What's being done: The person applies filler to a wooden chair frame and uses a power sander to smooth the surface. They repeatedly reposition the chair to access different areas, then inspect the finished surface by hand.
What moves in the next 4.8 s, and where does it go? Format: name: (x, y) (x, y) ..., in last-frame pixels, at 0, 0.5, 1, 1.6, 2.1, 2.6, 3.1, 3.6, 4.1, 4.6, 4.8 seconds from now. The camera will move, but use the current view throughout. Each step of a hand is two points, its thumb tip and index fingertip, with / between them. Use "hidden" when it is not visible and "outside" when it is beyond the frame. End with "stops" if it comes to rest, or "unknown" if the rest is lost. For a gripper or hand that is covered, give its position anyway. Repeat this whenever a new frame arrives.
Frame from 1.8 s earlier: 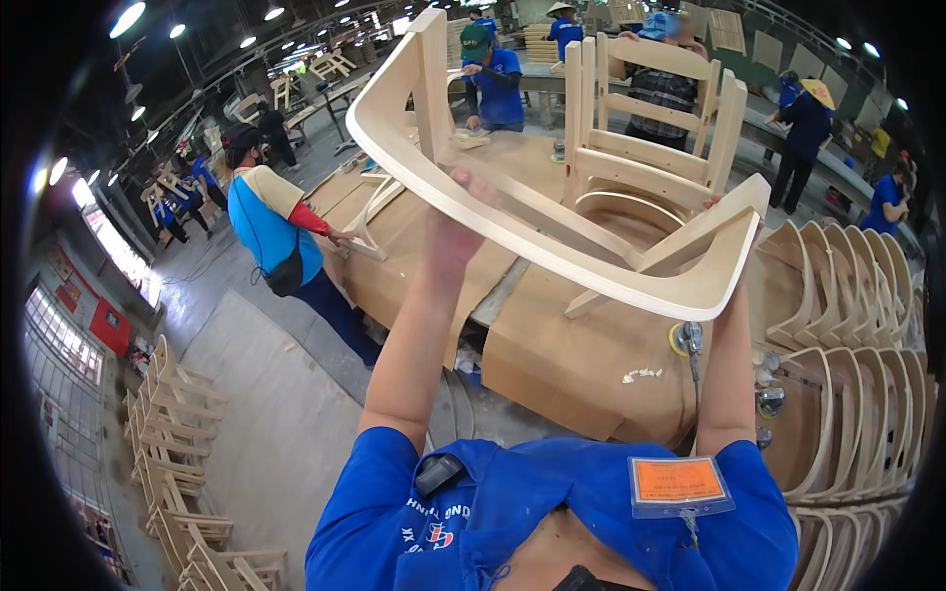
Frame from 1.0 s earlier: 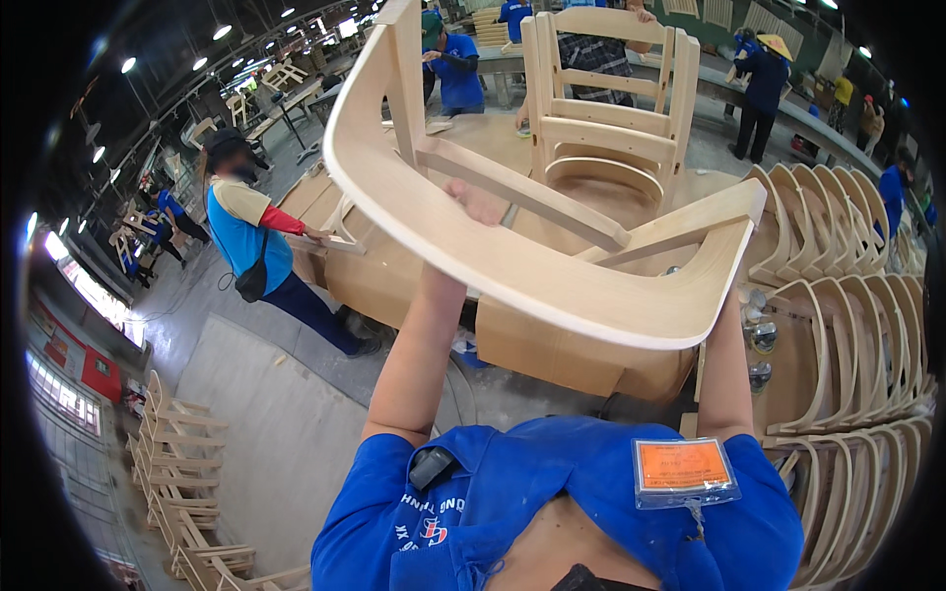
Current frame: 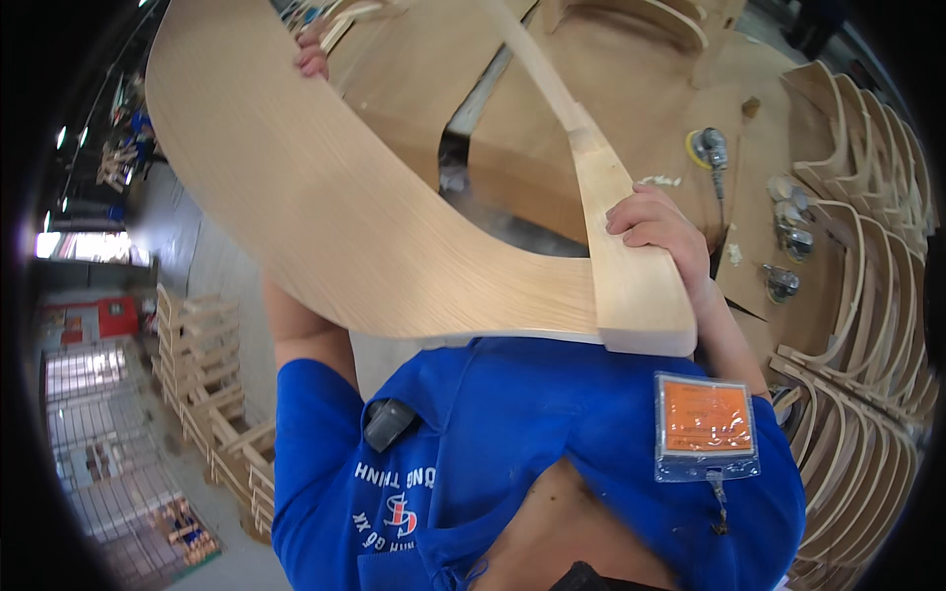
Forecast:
wooden chair frame with curved backrest: (384, 236) (529, 41) outside outside outside outside outside stops
wooden chair frame with curved backrest: (636, 18) (636, 18) (636, 18) (636, 18) (636, 18) (636, 18) (636, 18) (636, 18) hidden outside outside
left hand: (287, 39)/(293, 42) outside outside (427, 14)/(448, 1) (358, 86)/(351, 72) outside outside outside outside outside/(589, 7) outside/(569, 15)
right hand: (624, 265)/(632, 239) (715, 198)/(747, 113) (791, 134)/(808, 116) (778, 63)/(778, 51) (570, 42)/(579, 21) (589, 104)/(603, 93) (629, 159)/(648, 162) (647, 223)/(664, 229) (650, 292)/(666, 297) (702, 208)/(713, 196) (659, 153)/(660, 118)

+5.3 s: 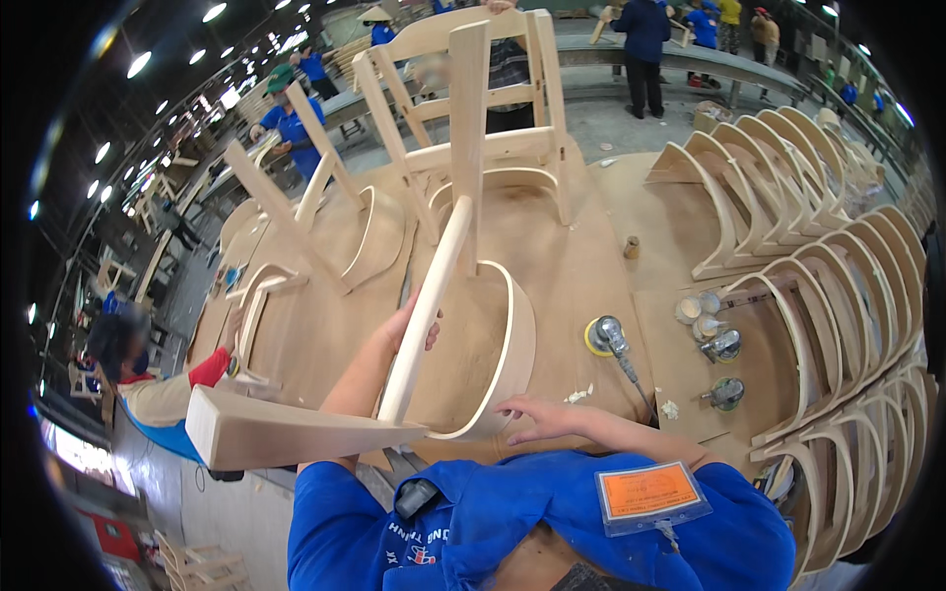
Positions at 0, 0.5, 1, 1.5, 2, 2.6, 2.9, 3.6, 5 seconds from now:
wooden chair frame with curved backrest: (432, 307) (441, 279) (428, 281) (414, 300) (439, 303) (457, 301) (467, 290) (473, 275) (442, 296)
power sander with yellow pad: (606, 335) (606, 335) (606, 335) (604, 333) (600, 336) (441, 394) (464, 394) (586, 298) (598, 334)
left hand: (417, 283)/(437, 317) (430, 260)/(447, 296) (411, 266)/(423, 272) (215, 279)/(209, 258) (176, 461)/(182, 344) (306, 558)/(228, 436) (263, 555)/(202, 437) (192, 484)/(166, 386) (253, 286)/(248, 263)
right hand: (510, 444)/(494, 409) (498, 427)/(489, 430) (496, 443)/(488, 441) (606, 355)/(617, 316) (606, 342)/(600, 312) (443, 413)/(423, 393) (468, 411)/(441, 390) (594, 309)/(595, 275) (571, 358)/(564, 344)

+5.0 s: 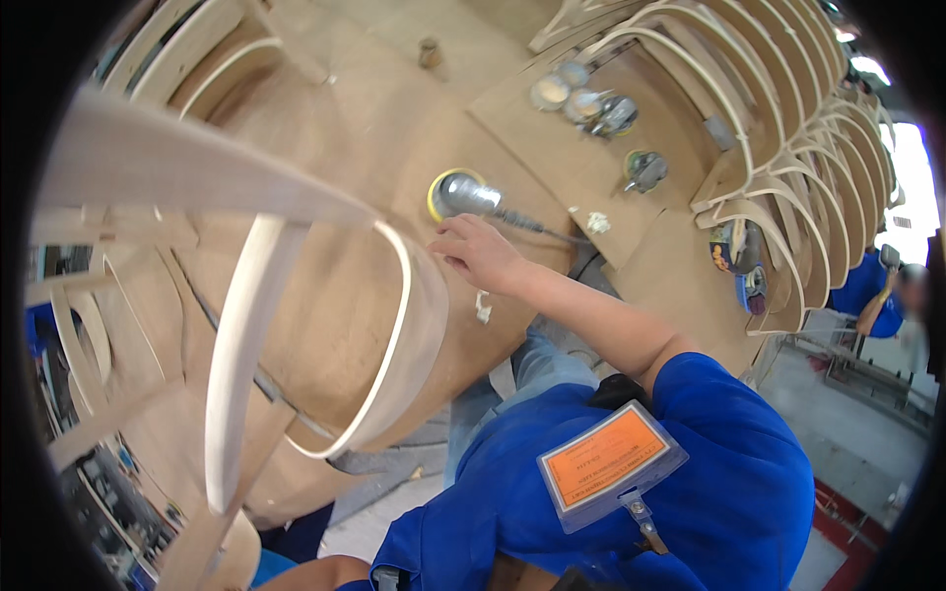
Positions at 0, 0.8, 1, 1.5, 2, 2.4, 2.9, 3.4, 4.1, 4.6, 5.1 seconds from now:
wooden chair frame with curved backrest: (251, 332) (253, 331) (250, 338) (252, 336) (250, 313) (252, 311) (250, 312) (243, 323) stops
small white glue bottle with nozzle: hidden hidden hidden hidden hidden hidden hidden hidden (565, 77) (439, 233) (440, 233)
left hand: outside (208, 338)/(208, 330) (211, 340)/(209, 329) (207, 341)/(205, 332) (197, 332)/(196, 330) (197, 330)/(196, 327) (196, 335)/(195, 332) (186, 351)/(191, 345) (192, 342)/(195, 340) (188, 335)/(192, 332) (191, 335)/(192, 329)
right hand: (454, 254)/(432, 244) (543, 94)/(549, 91) (545, 97)/(550, 94) (546, 92)/(550, 86) (409, 235)/(401, 233) (424, 251)/(407, 255) (427, 241)/(400, 244) (540, 114)/(543, 112) (550, 88)/(556, 84) (452, 234)/(441, 222) (453, 235)/(443, 223)

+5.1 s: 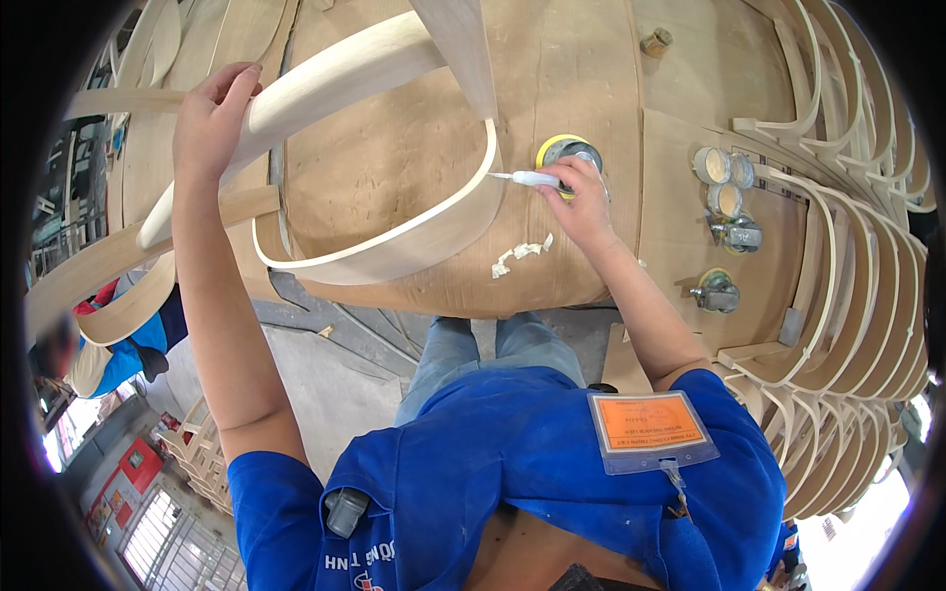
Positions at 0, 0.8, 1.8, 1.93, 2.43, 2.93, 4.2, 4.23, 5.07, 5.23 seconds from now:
wooden chair frame with curved backrest: (303, 96) (310, 92) (311, 98) (306, 100) (293, 111) (326, 96) (289, 120) (289, 119) (318, 100) (328, 92)
power sander with yellow pad: (571, 160) (571, 160) (571, 160) (571, 160) (571, 160) (561, 175) (472, 199) (465, 207) (439, 233) (440, 259)
small white glue bottle with nozzle: (532, 179) (534, 175) (536, 163) (546, 172) (734, 191) hidden hidden hidden hidden hidden
left hand: (249, 74)/(256, 71) (248, 74)/(254, 70) (248, 78)/(252, 77) (242, 82)/(244, 85) (238, 86)/(247, 85) (258, 75)/(261, 73) (283, 81)/(283, 70) (282, 82)/(283, 70) (280, 78)/(279, 64) (272, 78)/(277, 65)
right hand: (541, 190)/(542, 173) (544, 184)/(546, 171) (541, 173)/(542, 161) (552, 175)/(552, 165) (722, 188)/(741, 194) (563, 185)/(576, 142) (486, 215)/(481, 155) (481, 225)/(476, 166) (459, 259)/(446, 195) (464, 282)/(454, 212)

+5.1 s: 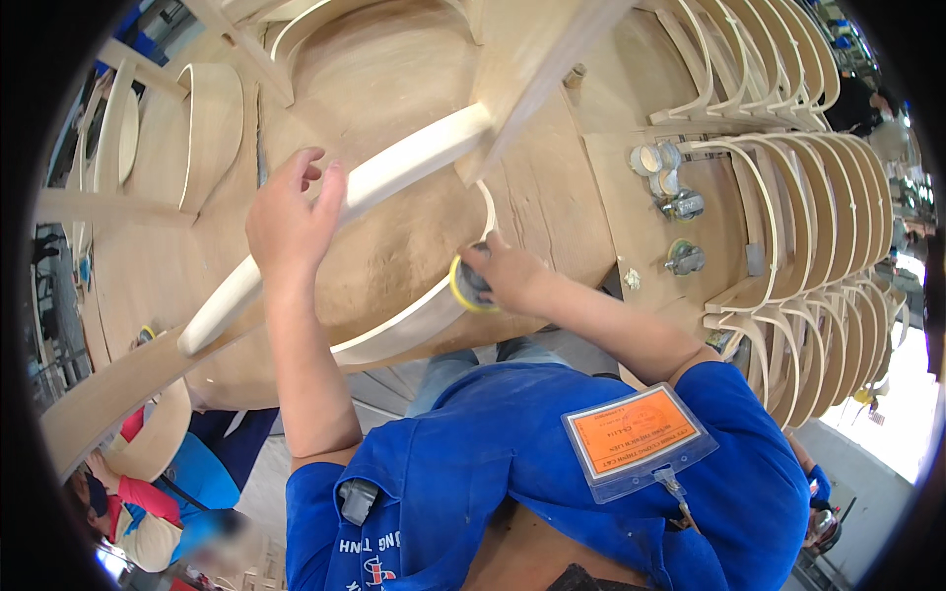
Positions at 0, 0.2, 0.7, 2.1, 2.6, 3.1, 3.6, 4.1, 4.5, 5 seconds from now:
wooden chair frame with curved backrest: (370, 185) (375, 178) (338, 189) (319, 186) (336, 186) (346, 183) stops
power sander with yellow pad: (475, 281) (483, 301) (502, 226) (493, 251) (498, 247) (473, 285) (483, 238) (488, 225) (390, 328) (551, 227)
left hand: (336, 166)/(318, 155) (327, 167)/(316, 156) (290, 166)/(293, 170) (279, 169)/(283, 175) (297, 166)/(298, 168) (304, 166)/(304, 171) (305, 167)/(302, 169) (323, 166)/(310, 164) (328, 165)/(317, 168) (334, 163)/(326, 170)
right hand: (492, 299)/(466, 250) (503, 316)/(479, 262) (505, 237)/(510, 198) (489, 273)/(508, 234) (494, 258)/(480, 212) (469, 300)/(441, 277) (486, 242)/(453, 211) (483, 223)/(460, 200) (384, 326)/(362, 313) (552, 231)/(548, 181)

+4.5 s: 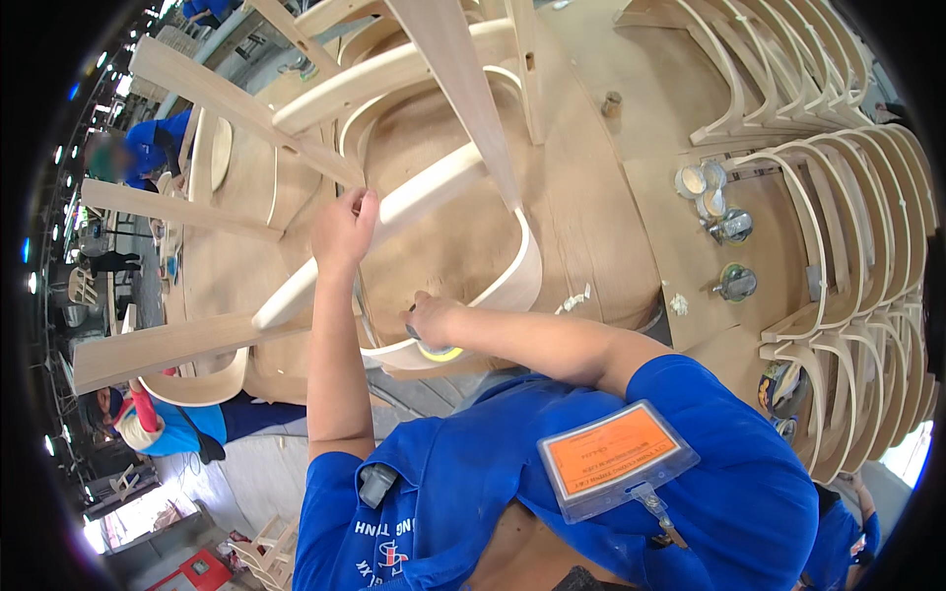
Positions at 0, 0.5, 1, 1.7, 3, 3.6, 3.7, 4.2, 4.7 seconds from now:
wooden chair frame with curved backrest: (396, 211) (392, 211) (385, 214) (302, 224) (227, 379) (229, 256) (225, 238) (250, 398) outside
power sander with yellow pad: (432, 332) (585, 249) (607, 236) (589, 243) stops
left hand: (372, 192)/(368, 195) (378, 191)/(376, 197) (384, 179)/(379, 177) (311, 242)/(272, 231) (206, 358)/(219, 330) (96, 377)/(98, 298) (96, 381)/(96, 303) (129, 390)/(140, 411) outside
right hand: (428, 331)/(411, 319) (587, 254)/(581, 207) (610, 248)/(618, 210) (575, 293)/(580, 254) unknown

